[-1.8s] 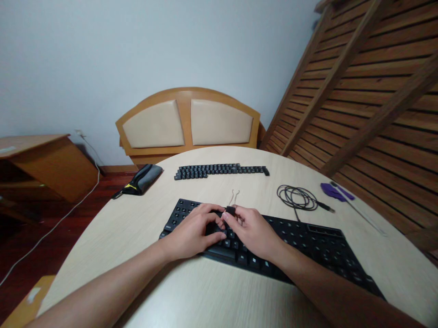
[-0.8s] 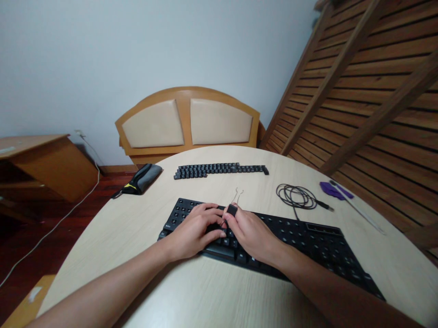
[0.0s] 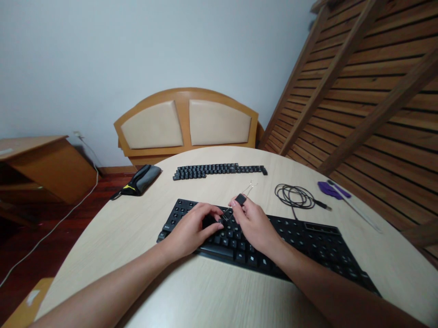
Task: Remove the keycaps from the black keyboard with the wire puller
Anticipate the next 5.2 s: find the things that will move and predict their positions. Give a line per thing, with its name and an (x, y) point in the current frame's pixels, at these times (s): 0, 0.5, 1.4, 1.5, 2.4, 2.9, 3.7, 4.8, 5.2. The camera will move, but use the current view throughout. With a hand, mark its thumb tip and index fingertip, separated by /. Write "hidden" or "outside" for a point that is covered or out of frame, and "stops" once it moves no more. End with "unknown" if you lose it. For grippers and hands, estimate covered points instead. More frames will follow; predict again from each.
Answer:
wire keycap puller with black handle: (240, 200) (237, 202) (236, 202) (236, 201) (236, 201) (233, 202) (214, 213) (206, 212) (206, 214)
black keycap: (221, 220) (218, 223) (209, 179) (210, 176) stops
left hand: (222, 225)/(223, 214) (220, 227)/(220, 224) (210, 181)/(212, 181) (212, 177)/(213, 177) (208, 177)/(210, 175) (215, 179)/(218, 180) (212, 212)/(212, 215) (209, 211)/(202, 215) (215, 218)/(211, 220)
right hand: (232, 202)/(231, 209) (231, 204)/(233, 217) (229, 204)/(229, 214) (229, 204)/(228, 213) (229, 205)/(230, 214) (227, 206)/(233, 218) (226, 217)/(223, 222) (225, 245)/(220, 228) (223, 240)/(220, 229)

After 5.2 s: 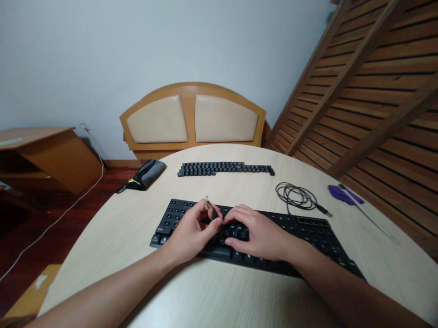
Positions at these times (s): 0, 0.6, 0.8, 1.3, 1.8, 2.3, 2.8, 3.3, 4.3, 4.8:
wire keycap puller with black handle: (212, 213) (207, 215) (208, 214) (208, 214) (207, 213) (200, 204) (204, 208) stops
black keycap: hidden hidden hidden hidden (224, 229) (226, 229) (229, 212) (226, 184) (219, 173) (217, 173)
left hand: (221, 218)/(216, 220) (216, 218)/(209, 231) (219, 218)/(213, 233) (218, 215)/(212, 235) (217, 213)/(212, 236) (210, 200)/(208, 225) (212, 205)/(217, 214) (213, 208)/(216, 216) stops
right hand: (228, 240)/(226, 228) (229, 237)/(226, 230) (228, 236)/(226, 231) (228, 235)/(227, 235) (228, 235)/(227, 235) (229, 234)/(226, 231) (232, 216)/(228, 211) (228, 187)/(225, 184) (219, 172)/(218, 172) (218, 172)/(218, 171)

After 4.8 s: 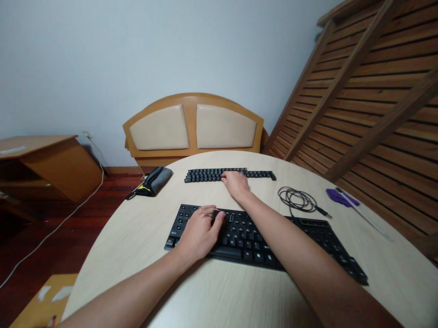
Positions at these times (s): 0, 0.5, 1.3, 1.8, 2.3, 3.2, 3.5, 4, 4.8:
wire keycap puller with black handle: (214, 214) (214, 214) (222, 225) (222, 222) (227, 226) stops
left hand: (222, 212)/(224, 223) (223, 213)/(225, 221) (231, 225)/(229, 236) (230, 223)/(229, 235) (234, 229)/(233, 236) (233, 229)/(235, 247) (235, 232)/(236, 242) (235, 228)/(236, 245) (237, 228)/(237, 250)
right hand: (223, 178)/(222, 177) (238, 193)/(236, 190) (244, 252)/(238, 228) (243, 254)/(237, 240) (244, 254)/(238, 241) (249, 253)/(242, 246) stops

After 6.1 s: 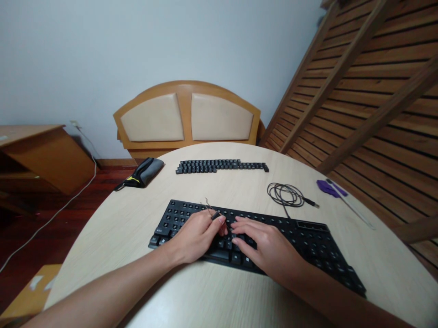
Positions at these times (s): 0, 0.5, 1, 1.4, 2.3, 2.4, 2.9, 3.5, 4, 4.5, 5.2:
wire keycap puller with black handle: (216, 216) (216, 215) (210, 208) (207, 208) (213, 213) (213, 213) (213, 213) (212, 214) (213, 215) (216, 222) (219, 225)
black keycap: hidden hidden (231, 233) (236, 228) (224, 173) (222, 171) stops
left hand: (224, 215)/(225, 236) (223, 215)/(225, 236) (221, 209)/(224, 234) (217, 206)/(221, 225) (220, 212)/(221, 228) (220, 212)/(221, 228) (221, 212)/(222, 227) (222, 212)/(225, 228) (221, 214)/(224, 227) (224, 221)/(228, 234) (227, 225)/(229, 242)
right hand: (236, 239)/(230, 235) (237, 240)/(230, 235) (236, 238)/(231, 236) (239, 231)/(234, 227) (225, 175)/(225, 173) (223, 174)/(224, 172) (219, 174)/(221, 169) (226, 182)/(224, 172) (249, 256)/(240, 223) (244, 252)/(235, 227) (242, 249)/(234, 233)

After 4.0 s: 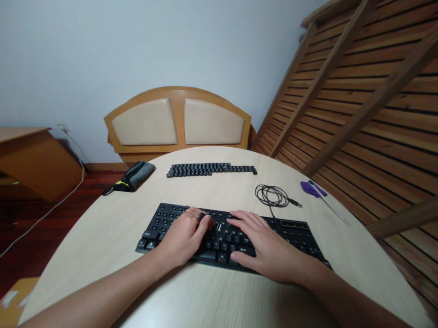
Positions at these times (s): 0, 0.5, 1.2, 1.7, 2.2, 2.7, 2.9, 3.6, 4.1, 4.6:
wire keycap puller with black handle: (201, 217) (203, 224) (207, 226) (208, 228) (209, 224) (207, 227) (207, 225) stops
left hand: (209, 216)/(212, 228) (211, 222)/(215, 235) (214, 226)/(216, 243) (215, 229)/(217, 241) (215, 225)/(216, 242) (214, 226)/(214, 243) (215, 223)/(216, 240) (215, 222)/(218, 233) (216, 221)/(214, 244) (216, 219)/(214, 244)
right hand: (235, 256)/(227, 224) (231, 252)/(223, 229) (228, 249)/(222, 234) (229, 249)/(223, 235) (230, 242)/(224, 234) (229, 241)/(223, 237) (229, 241)/(223, 237) (232, 241)/(223, 236) (229, 240)/(222, 234) (229, 238)/(223, 236)

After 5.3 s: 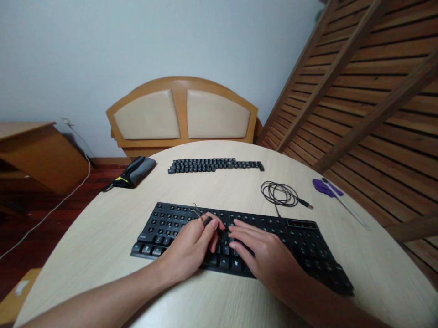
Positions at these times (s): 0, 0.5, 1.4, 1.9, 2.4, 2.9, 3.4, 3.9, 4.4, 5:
black keycap: hidden (229, 239) (240, 226) (243, 222) (240, 224) (240, 223) (243, 216) (228, 180) (221, 169) (218, 169)
left hand: (218, 217)/(221, 238) (216, 215)/(221, 231) (216, 220)/(221, 236) (217, 219)/(218, 243) (217, 219)/(220, 241) (216, 219)/(220, 240) (217, 219)/(225, 226) (217, 220)/(218, 242) stops
right hand: (235, 242)/(226, 238) (234, 241)/(227, 237) (242, 230)/(236, 225) (243, 226)/(238, 222) (242, 227)/(237, 224) (245, 226)/(236, 220) (246, 219)/(237, 214) (229, 180)/(226, 178) (222, 171)/(220, 168) (219, 171)/(217, 167)

